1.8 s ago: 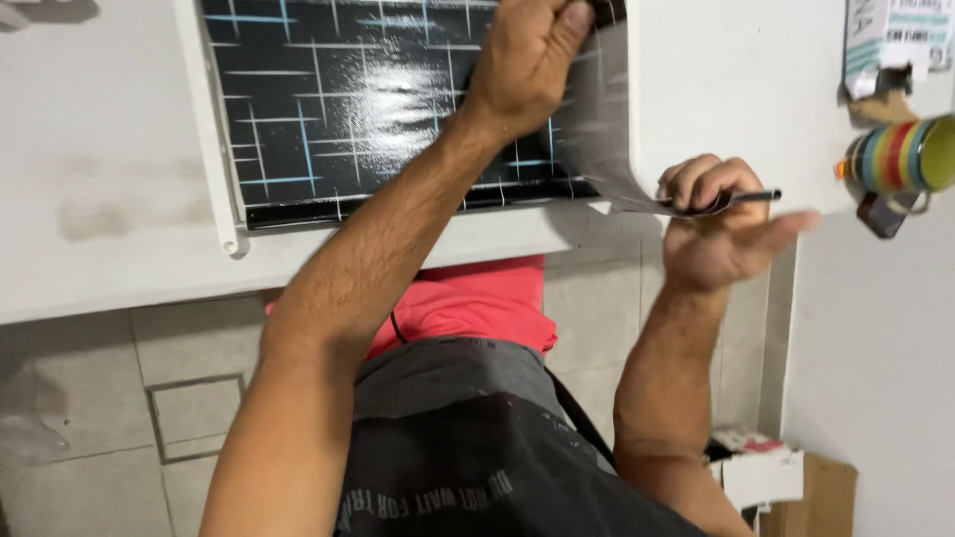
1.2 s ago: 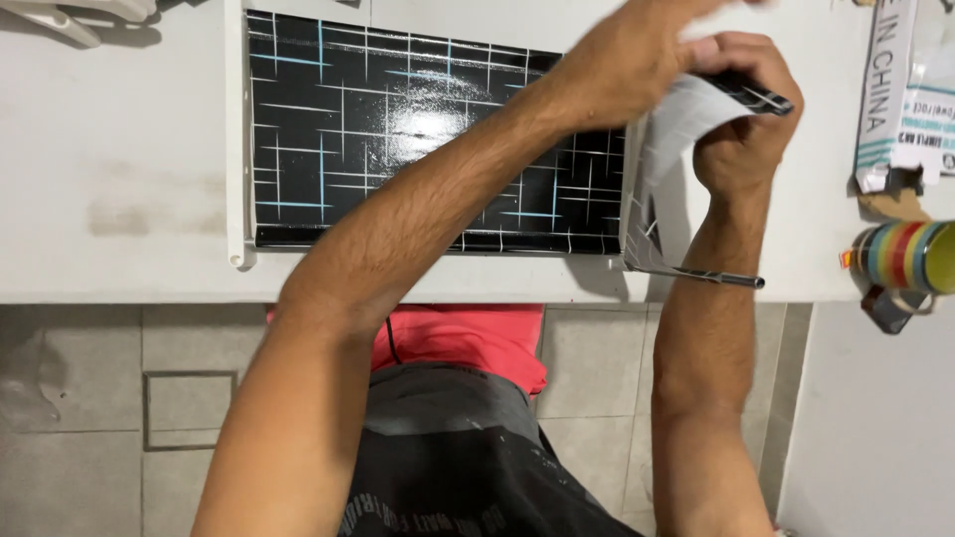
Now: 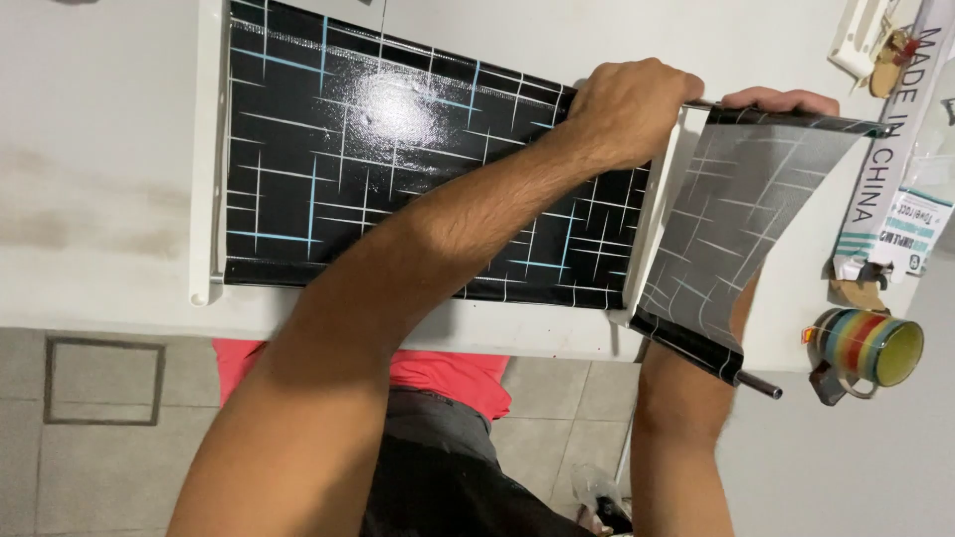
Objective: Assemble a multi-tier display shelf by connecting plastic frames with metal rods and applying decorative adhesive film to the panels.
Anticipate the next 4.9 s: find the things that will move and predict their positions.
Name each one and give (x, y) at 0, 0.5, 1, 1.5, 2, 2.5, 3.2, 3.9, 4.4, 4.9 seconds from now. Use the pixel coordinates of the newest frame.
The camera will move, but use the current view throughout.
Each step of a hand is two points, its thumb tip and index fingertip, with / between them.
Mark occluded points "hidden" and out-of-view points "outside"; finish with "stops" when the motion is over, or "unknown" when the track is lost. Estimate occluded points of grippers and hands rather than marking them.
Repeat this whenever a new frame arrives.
long black patterned shelf with white end frames: (425, 167) (422, 156) (409, 164) (416, 169) (419, 171) (421, 166) (423, 140) (414, 162) (447, 152) (469, 160)
short black patterned side panel with rods: (724, 231) (715, 227) (731, 228) (725, 231) (724, 233) (730, 228) (725, 208) (701, 211) (707, 184) (685, 183)
left hand: (650, 104)/(686, 115) (692, 84)/(700, 109) (711, 100)/(686, 108) (681, 95)/(696, 99) (677, 97)/(685, 104) (668, 88)/(688, 102) (640, 122)/(641, 128) (588, 293)/(590, 299) (592, 296)/(592, 290) (205, 236)/(215, 223)
right hand: (784, 111)/(768, 103) (839, 154)/(812, 120) (890, 159)/(871, 84) (795, 94)/(803, 87) (794, 93)/(798, 87) (783, 72)/(787, 67) (816, 72)/(840, 66) (656, 283)/(736, 297) (656, 277)/(713, 263) (542, 320)/(553, 323)

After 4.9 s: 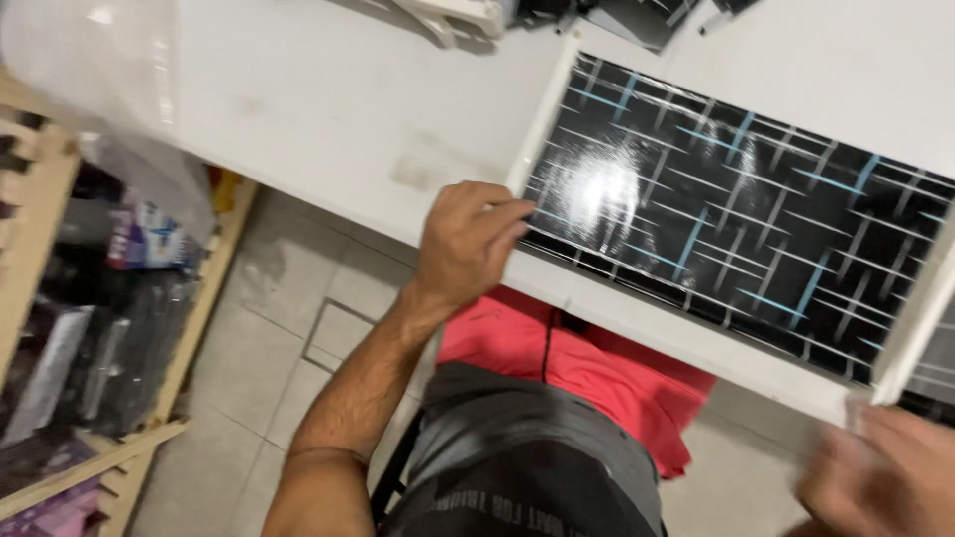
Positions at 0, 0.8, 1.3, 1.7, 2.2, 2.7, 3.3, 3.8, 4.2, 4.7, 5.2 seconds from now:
long black patterned shelf with white end frames: (731, 216) (717, 228) (745, 226) (760, 227) (760, 227) (760, 227) (760, 227) (760, 227) (760, 227) (760, 227) (744, 223)
short black patterned side panel with rods: hidden outside (709, 14) (737, 235) (707, 281) (533, 147) (526, 108) (556, 109) (551, 103) (542, 124) (538, 147)
left hand: (530, 221)/(540, 213) (647, 4)/outside (617, 64)/(627, 54) (725, 375)/(761, 322) (645, 200)/(659, 170) (481, 237)/(466, 236) (498, 228)/(493, 220) (517, 242)/(507, 241) (516, 232)/(501, 234) (512, 230)/(507, 225) (515, 253)/(504, 252)
right hand: (773, 395)/(784, 407) (717, 317)/(725, 319) (760, 344)/(756, 335) (737, 351)/(747, 313) (751, 328)/(748, 354) (676, 57)/(674, 44) outside outside/(589, 9) (572, 8)/(578, 16) (575, 44)/(574, 30) (513, 293)/(530, 248)

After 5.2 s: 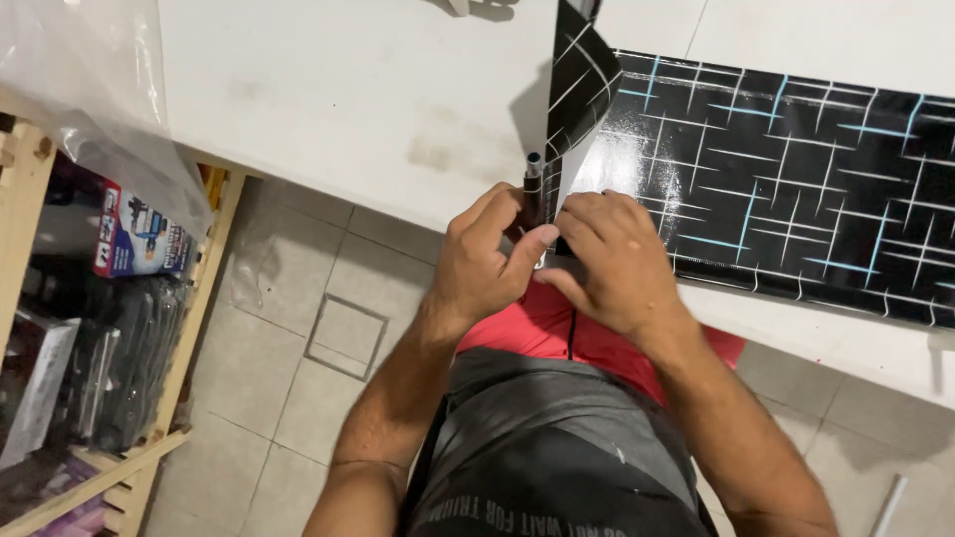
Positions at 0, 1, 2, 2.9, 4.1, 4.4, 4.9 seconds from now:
long black patterned shelf with white end frames: (761, 182) (744, 172) (777, 166) (949, 136) outside outside outside
short black patterned side panel with rods: (571, 104) (561, 131) (595, 128) (787, 185) (792, 204) (776, 209) (785, 207)
left hand: (549, 225)/(534, 225) (556, 242)/(523, 244) (573, 239)/(556, 231) (709, 272)/(737, 245) (734, 232)/(718, 201) (709, 204)/(731, 137) (736, 257)/(741, 234)
right hand: (538, 270)/(555, 221) (531, 244)/(547, 218) (553, 241)/(573, 220) (942, 264)/(885, 239) outside/(887, 301) (915, 256)/(839, 265) (828, 258)/(864, 293)

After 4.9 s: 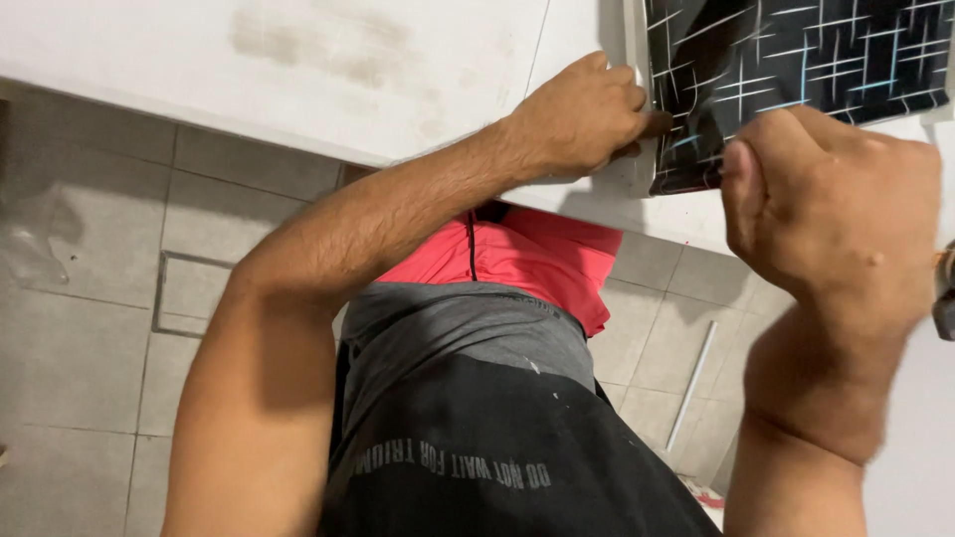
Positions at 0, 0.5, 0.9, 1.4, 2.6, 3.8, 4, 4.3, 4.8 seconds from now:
long black patterned shelf with white end frames: (821, 37) (836, 41) (865, 54) (864, 66) (845, 61) (856, 18) (870, 9) (878, 15) outside
short black patterned side panel with rods: (701, 82) (724, 131) (741, 160) (746, 97) (730, 101) (721, 74) (735, 89) (772, 117) (748, 112)
left hand: (638, 148)/(641, 124) (695, 161)/(751, 121) (783, 141)/(766, 137) (664, 174)/(656, 154) (652, 201)/(632, 168) (641, 197)/(644, 163) (607, 81)/(605, 59) (630, 53)/(644, 36) (649, 78)/(644, 67)
right hand: (741, 133)/(769, 166) (760, 183)/(805, 167) (726, 200)/(822, 124) (754, 163)/(823, 142) (735, 170)/(797, 159) (740, 184)/(798, 183) (779, 211)/(837, 201) (845, 229)/(924, 168) (749, 12)/outside

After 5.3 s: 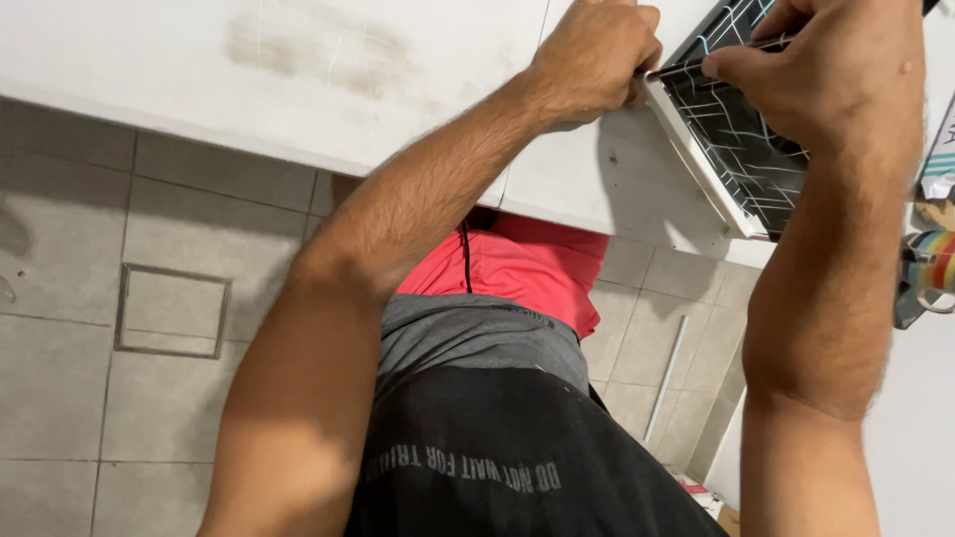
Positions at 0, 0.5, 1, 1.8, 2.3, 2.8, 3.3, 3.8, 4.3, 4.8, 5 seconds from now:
long black patterned shelf with white end frames: (731, 33) (744, 27) (810, 69) (813, 65) (817, 32) (680, 58) (621, 65) (617, 72) (582, 62) stops
short black patterned side panel with rods: (731, 146) (746, 149) (759, 166) (776, 187) (760, 171) outside outside stops
left hand: (636, 84)/(632, 76) (631, 88)/(629, 79) (677, 91)/(685, 88) (754, 103)/(738, 79) (701, 103)/(694, 92) outside (641, 252)/(617, 219) (701, 204)/(726, 175) (633, 213)/(685, 197) (646, 207)/(680, 189) (650, 202)/(679, 186)
right hand: (711, 56)/(768, 69) (715, 71)/(775, 27) (828, 270)/(901, 227) (854, 236)/(825, 236) (757, 234)/(757, 224) (590, 301)/(581, 240) (636, 200)/(650, 176) (924, 392)/(880, 391) outside (917, 30)/(940, 36) (889, 58)/(891, 67)

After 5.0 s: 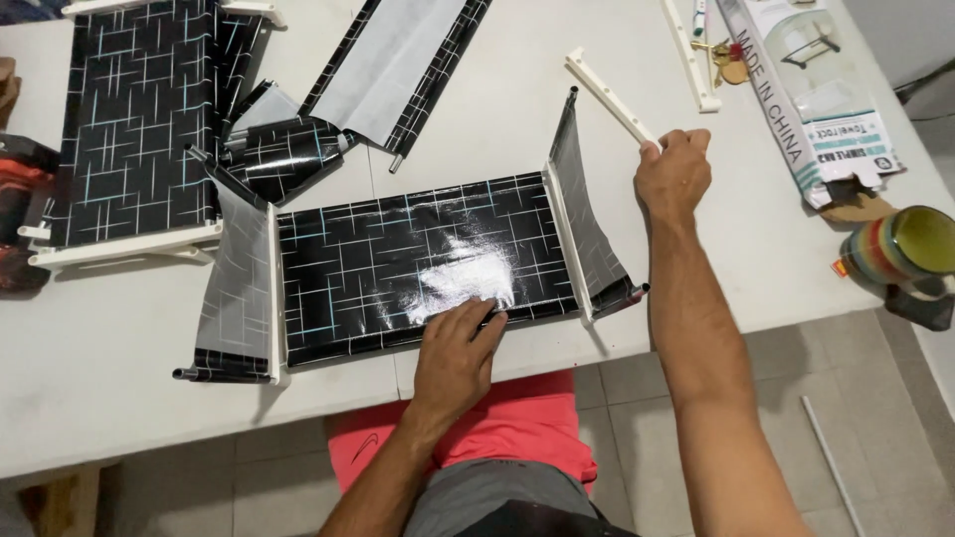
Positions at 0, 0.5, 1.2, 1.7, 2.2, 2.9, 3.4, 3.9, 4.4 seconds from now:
white plastic frame bar: (615, 104) (719, 114) (599, 246) (611, 199) (610, 189) (630, 190) (629, 188) (627, 182) (651, 183)
left hand: (490, 340)/(505, 319) (494, 346)/(504, 329) (612, 321)/(632, 336) (646, 236)/(665, 256) (636, 218)/(635, 262) (649, 225)/(645, 256) (652, 234)/(645, 259) (553, 123)/(563, 120) (588, 103)/(611, 97)
right hand: (653, 147)/(664, 148) (700, 205)/(699, 182) (685, 284)/(703, 255) (673, 312)/(694, 285) (656, 293)/(682, 257) (634, 289)/(670, 265) (638, 282)/(662, 272) (680, 327)/(700, 235) (616, 88)/(611, 66)

